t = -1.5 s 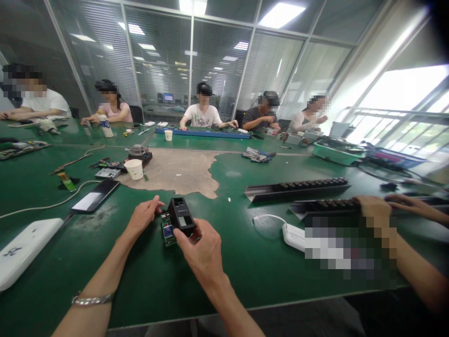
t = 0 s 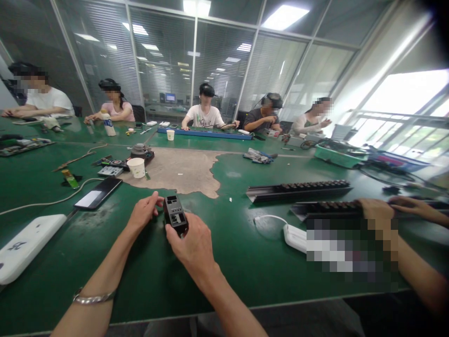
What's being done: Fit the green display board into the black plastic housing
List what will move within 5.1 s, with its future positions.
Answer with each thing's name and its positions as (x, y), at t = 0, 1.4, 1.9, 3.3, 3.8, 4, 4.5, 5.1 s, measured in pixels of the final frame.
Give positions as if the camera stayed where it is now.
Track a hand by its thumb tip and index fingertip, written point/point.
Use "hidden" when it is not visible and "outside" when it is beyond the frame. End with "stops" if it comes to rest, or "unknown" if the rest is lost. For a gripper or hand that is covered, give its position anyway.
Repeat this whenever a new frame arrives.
black plastic housing: (175, 214) (197, 214) (184, 210) (200, 202) (200, 201) (192, 203) (178, 212) (179, 212)
green display board: (167, 229) (174, 224) (176, 221) (176, 221) (176, 221) (178, 220) (170, 221) (175, 221)
left hand: (159, 194)/(165, 201) (178, 243)/(163, 201) (166, 233)/(157, 194) (165, 218)/(170, 201) (165, 220)/(170, 203) (165, 222)/(171, 204) (166, 222)/(169, 199) (165, 223)/(167, 196)
right hand: (173, 226)/(181, 220) (199, 222)/(198, 215) (184, 220)/(189, 207) (201, 207)/(207, 196) (199, 210)/(209, 193) (191, 214)/(201, 191) (176, 222)/(184, 200) (178, 223)/(190, 198)

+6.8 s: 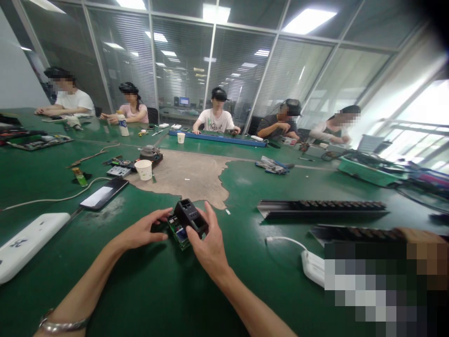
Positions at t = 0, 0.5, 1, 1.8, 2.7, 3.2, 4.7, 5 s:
black plastic housing: (191, 217) (177, 228) (184, 221) (202, 217) (181, 225) (180, 227) (203, 211) (202, 216)
right hand: (192, 228)/(205, 201) (179, 242)/(188, 212) (184, 234)/(201, 205) (202, 226)/(217, 205) (183, 241)/(198, 212) (183, 244)/(198, 212) (204, 222)/(220, 201) (203, 226)/(215, 203)

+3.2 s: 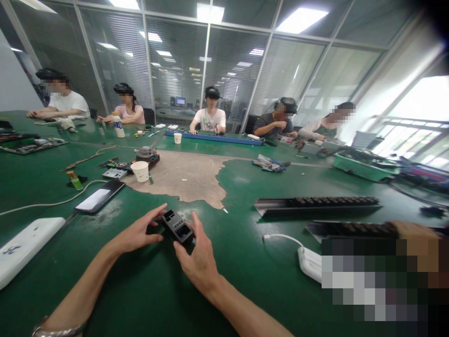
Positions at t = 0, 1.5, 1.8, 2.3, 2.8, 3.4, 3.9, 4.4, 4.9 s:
black plastic housing: (177, 227) (200, 211) (200, 216) (193, 213) (178, 225) (178, 231) (179, 231) (192, 212) (198, 217)
left hand: (163, 236)/(167, 205) (165, 233)/(172, 216) stops
right hand: (180, 245)/(195, 213) (201, 222)/(217, 201) (200, 225)/(212, 203) (197, 222)/(213, 201) (182, 241)/(196, 209) (181, 245)/(191, 214) (182, 245)/(194, 215) (196, 225)/(213, 201) (201, 225)/(212, 204)

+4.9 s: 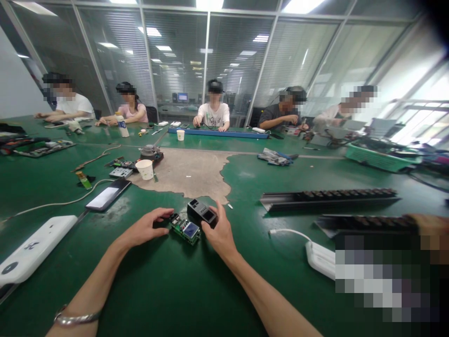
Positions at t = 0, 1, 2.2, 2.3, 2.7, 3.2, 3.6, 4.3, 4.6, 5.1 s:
black plastic housing: (202, 213) (186, 221) (186, 219) (192, 212) (203, 211) (204, 215) (196, 211) (185, 222) (183, 224) (186, 228)
right hand: (206, 221)/(215, 200) (192, 232)/(208, 200) (193, 232)/(209, 202) (198, 224)/(215, 198) (206, 217)/(217, 198) (209, 222)/(219, 199) (203, 219)/(216, 197) (191, 236)/(206, 205) (190, 237)/(203, 207) (191, 242)/(201, 208)

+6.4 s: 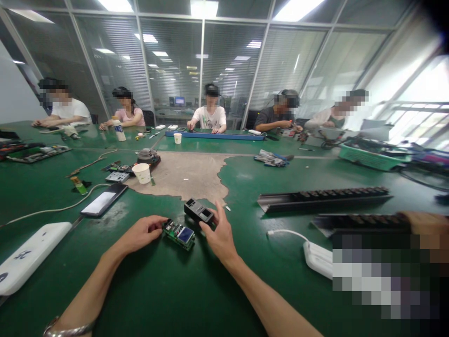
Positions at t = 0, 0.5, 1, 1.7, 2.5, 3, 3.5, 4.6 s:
black plastic housing: (201, 214) (200, 216) (184, 219) (179, 223) (180, 233) (181, 222) (201, 215) (181, 223)
left hand: (162, 231)/(171, 222) (165, 232)/(171, 223) (164, 233)/(170, 224) (165, 237)/(165, 231) (165, 237)/(171, 224) (166, 237)/(170, 227) (167, 236)/(171, 227) (166, 237)/(166, 232)
right hand: (204, 223)/(215, 201) (205, 224)/(215, 203) (191, 232)/(207, 203) (186, 238)/(198, 207) (185, 246)/(196, 214) (190, 236)/(205, 205) (205, 223)/(214, 202) (190, 237)/(201, 206)

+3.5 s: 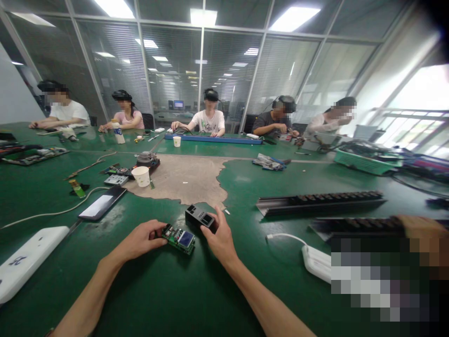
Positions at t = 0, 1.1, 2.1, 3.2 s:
black plastic housing: (201, 219) (182, 227) (180, 237) (180, 227)
green display board: (180, 239) (176, 242) (184, 239) (173, 245)
right hand: (205, 227)/(214, 205) (191, 241)/(202, 210) (186, 253)/(195, 217) (189, 246)/(203, 211)

